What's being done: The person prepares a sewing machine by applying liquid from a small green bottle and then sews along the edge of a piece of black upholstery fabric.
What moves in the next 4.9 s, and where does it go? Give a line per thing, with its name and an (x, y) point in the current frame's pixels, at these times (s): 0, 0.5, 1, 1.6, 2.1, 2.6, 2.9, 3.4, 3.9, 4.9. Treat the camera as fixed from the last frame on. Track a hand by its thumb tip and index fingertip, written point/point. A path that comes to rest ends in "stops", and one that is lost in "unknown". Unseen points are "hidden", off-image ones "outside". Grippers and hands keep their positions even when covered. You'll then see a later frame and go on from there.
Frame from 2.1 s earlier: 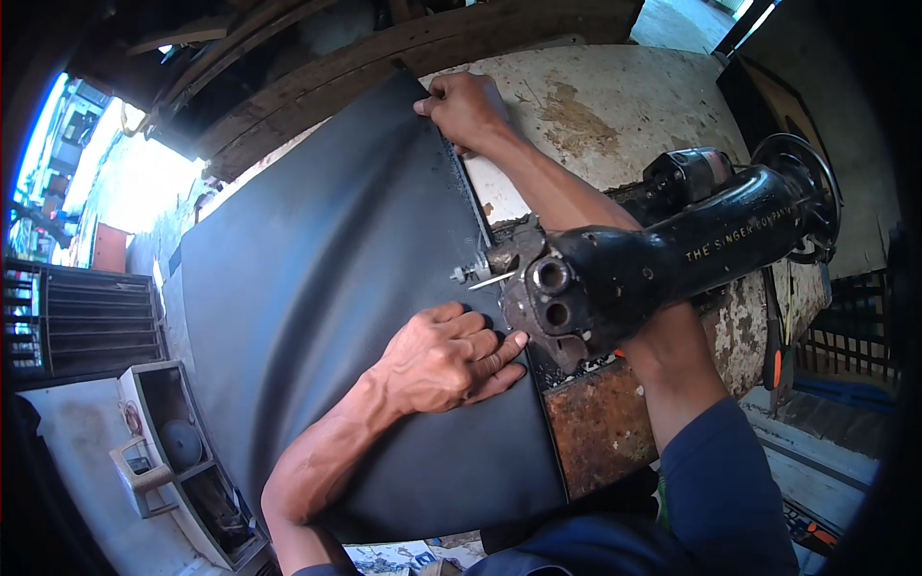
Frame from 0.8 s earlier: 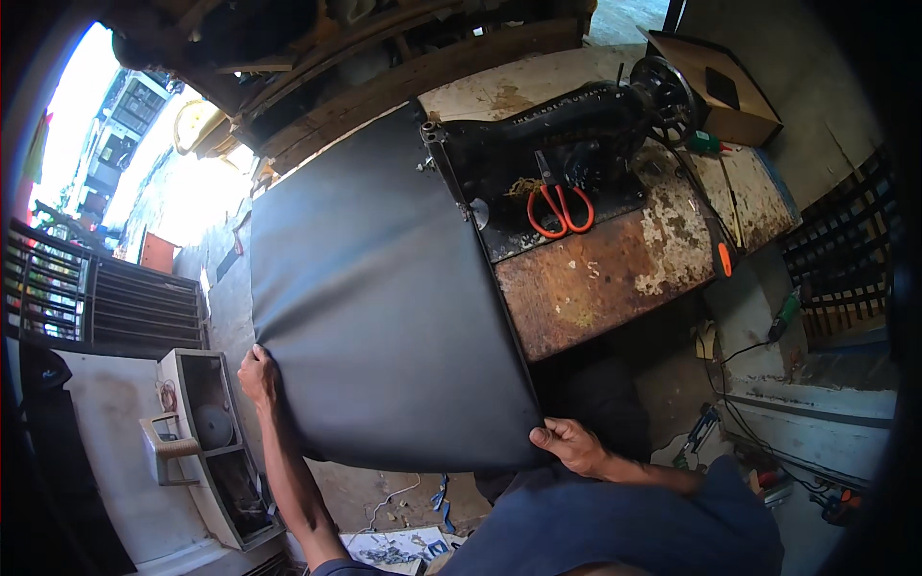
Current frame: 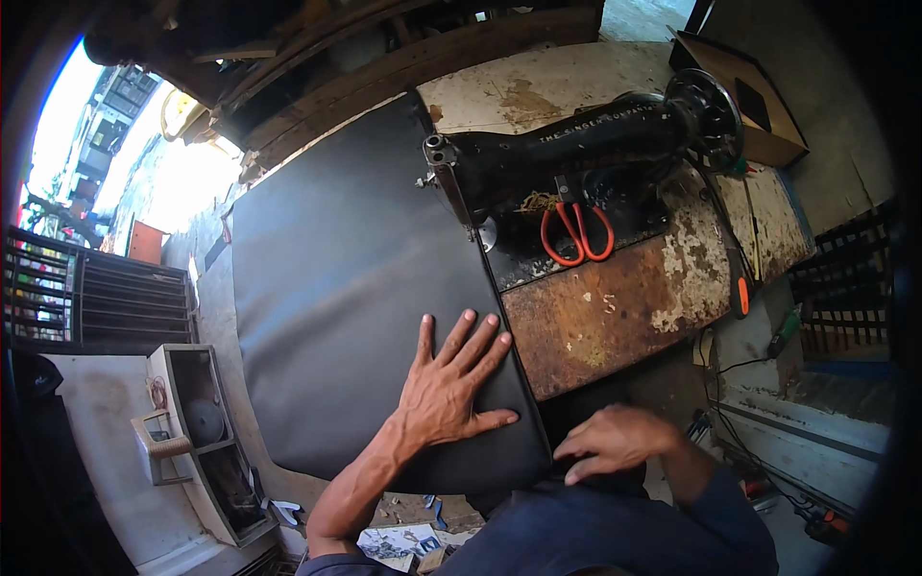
black upholstery fabric: (372, 295) (352, 283) (366, 262) (368, 245) (364, 247) (363, 245) (361, 249) (375, 283) (364, 306) (361, 284)
left hand: (512, 412)/(502, 331) (515, 420)/(509, 342) (511, 414)/(509, 336) (498, 378)/(497, 299) (487, 348)/(485, 275) (485, 331)/(484, 259) (448, 316)/(438, 257) (247, 369)/(258, 382) (224, 325)/(224, 326) (486, 378)/(494, 322)
right hand: (556, 469)/(564, 450) (439, 184)/(432, 168) (427, 142)/(443, 146) (417, 120)/(428, 133) (408, 108)/(421, 115) (403, 101)/(416, 106) (430, 108)/(442, 114) (519, 428)/(530, 419) (514, 457)/(516, 468) (625, 330)/(624, 300)

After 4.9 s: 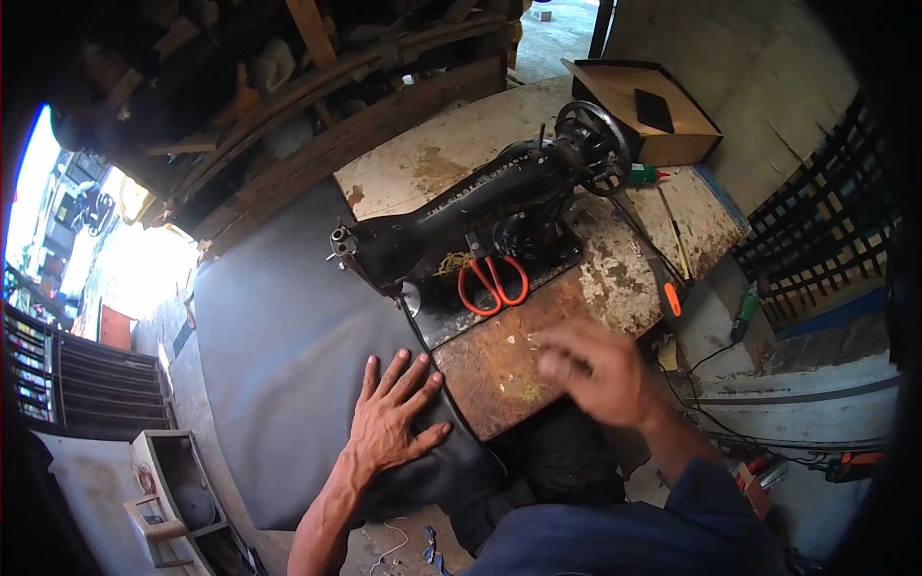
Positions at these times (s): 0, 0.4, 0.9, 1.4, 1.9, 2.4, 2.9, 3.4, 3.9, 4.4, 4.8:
black upholstery fabric: (320, 353) (330, 350) (321, 350) (327, 360) (335, 368) (336, 359) (333, 351) (319, 334) (324, 323) (322, 311) (324, 303)
left hand: (446, 425)/(444, 373) (454, 431)/(457, 384) (459, 431)/(461, 387) (353, 426)/(341, 406) (242, 451)/(227, 454) (317, 390)/(292, 370) (485, 432)/(456, 359) (476, 478)/(480, 409) (469, 473)/(476, 408) (456, 451)/(463, 388) (446, 433)/(456, 369)
right hand: (556, 361)/(550, 335) (547, 245)/(515, 224) (455, 325)/(428, 321) (514, 452)/(502, 448) (498, 459)/(496, 475) (491, 462)/(505, 474) (509, 475)/(515, 469) (368, 228)/(385, 227) (363, 221)/(376, 221) (356, 207)/(369, 207) (356, 194)/(369, 196)

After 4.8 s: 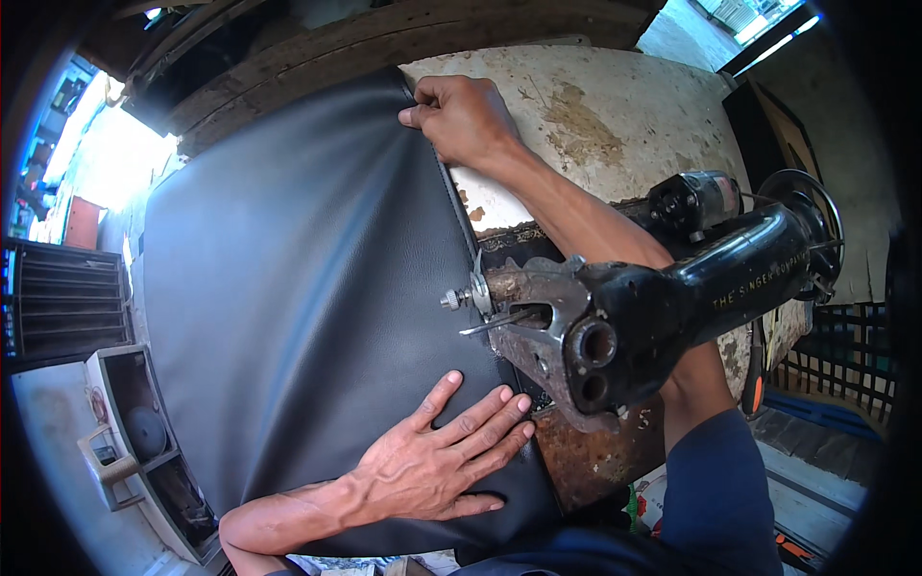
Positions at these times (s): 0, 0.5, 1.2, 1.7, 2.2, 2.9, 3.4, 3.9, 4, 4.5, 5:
black upholstery fabric: (331, 302) (329, 308) (314, 325) (339, 347) (334, 383) (342, 370) (329, 383) (350, 396) (365, 381) (332, 402) (328, 397)
left hand: (501, 508)/(524, 428) (491, 480)/(514, 399) (483, 456)/(509, 375) (303, 423)/(277, 381) (175, 447)/(179, 444) (160, 401)/(162, 398) (156, 415)/(145, 407) (512, 436)/(504, 380) (510, 463)/(512, 411) (502, 481)/(504, 434) (512, 487)/(513, 441)
right hand: (404, 114)/(425, 122) (392, 93)/(412, 98) (385, 79)/(402, 84) (552, 355)/(555, 353) (530, 507)/(517, 499) (536, 529)/(522, 526) (519, 522)/(523, 535) (522, 522)/(534, 527) (530, 532)/(544, 523) (726, 344)/(723, 308) (536, 374)/(501, 360)

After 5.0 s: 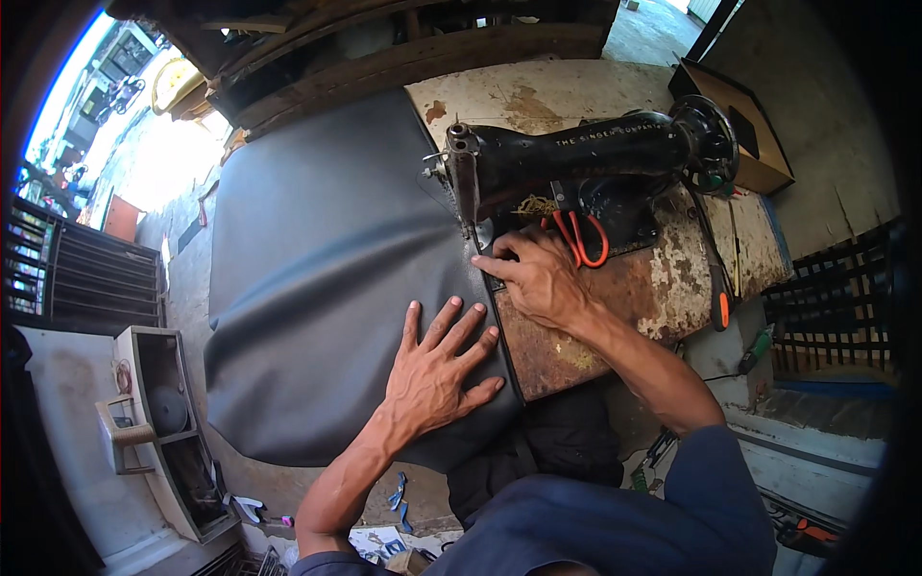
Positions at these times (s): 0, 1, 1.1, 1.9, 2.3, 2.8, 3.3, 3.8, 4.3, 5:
black upholstery fabric: (353, 281) (356, 261) (356, 261) (364, 242) (362, 234) (364, 226) (361, 233) (360, 280) (343, 300) (366, 294)
left hand: (494, 383)/(492, 332) (504, 388)/(494, 324) (503, 388)/(493, 325) (487, 359)/(477, 291) (481, 341)/(470, 280) (477, 319)/(479, 270) (471, 305)/(478, 263) (222, 324)/(207, 308) (180, 302)/(181, 310) (356, 272)/(346, 242)
right hand: (509, 279)/(480, 263) (425, 153)/(437, 155) (423, 154)/(437, 156) (412, 127)/(426, 135) (409, 119)/(422, 126) (407, 105)/(420, 112) (408, 97)/(419, 100) (542, 413)/(545, 404) (528, 417)/(511, 429) (506, 438)/(511, 460)

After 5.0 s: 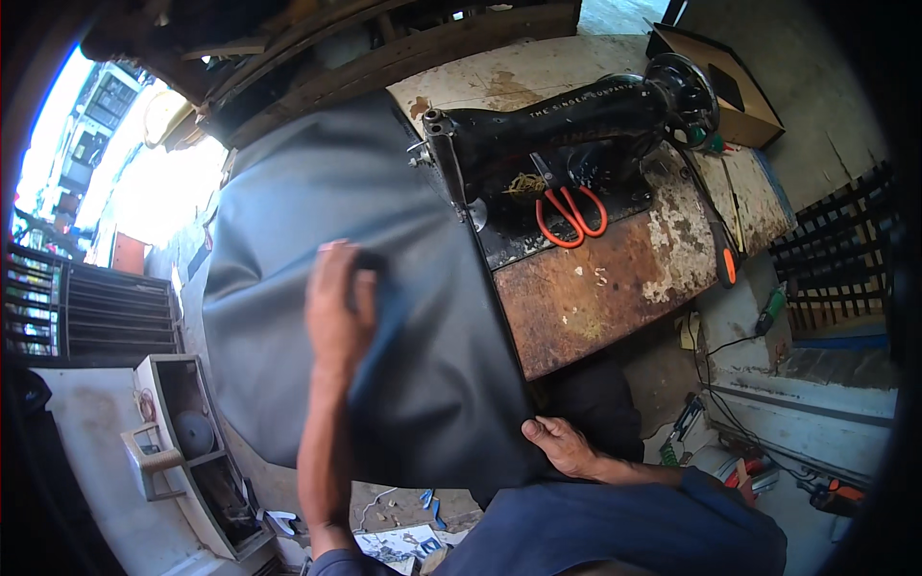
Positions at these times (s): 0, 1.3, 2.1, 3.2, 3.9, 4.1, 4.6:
black upholstery fabric: (367, 295) (351, 292) (347, 273) (362, 246) (361, 233) (361, 234) (356, 262)
left hand: (355, 274)/(342, 247) (494, 360)/(485, 303) (492, 351)/(490, 296) (477, 336)/(479, 282) (463, 305)/(465, 255) (458, 301)/(465, 254) (425, 274)/(434, 236)
right hand: (523, 422)/(531, 444) (525, 314)/(495, 307) (436, 167)/(423, 154) (410, 134)/(420, 137) (401, 116)/(411, 121) (397, 113)/(407, 117) (482, 193)/(495, 198)

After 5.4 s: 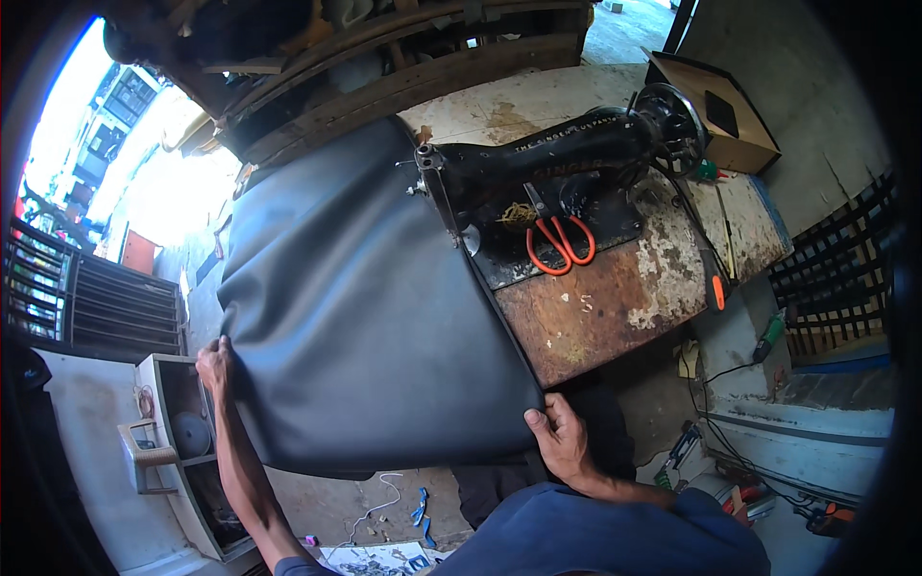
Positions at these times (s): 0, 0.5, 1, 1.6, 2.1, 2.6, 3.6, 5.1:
black upholstery fabric: (367, 302) (360, 306) (356, 308) (358, 302) (351, 302) (348, 288) (362, 258) (366, 320)
left hand: (218, 336)/(214, 341) (216, 308)/(214, 312) (230, 320)/(217, 313) (484, 323)/(471, 276) (483, 357)/(477, 309) (484, 363)/(488, 308) (463, 317)/(469, 269) (235, 353)/(227, 355)
right hand: (523, 413)/(533, 414) (502, 424)/(501, 417) (519, 412)/(489, 421) (518, 421)/(492, 432) (517, 323)/(532, 320) (425, 187)/(423, 180) (407, 143)/(419, 148) (534, 408)/(535, 408)

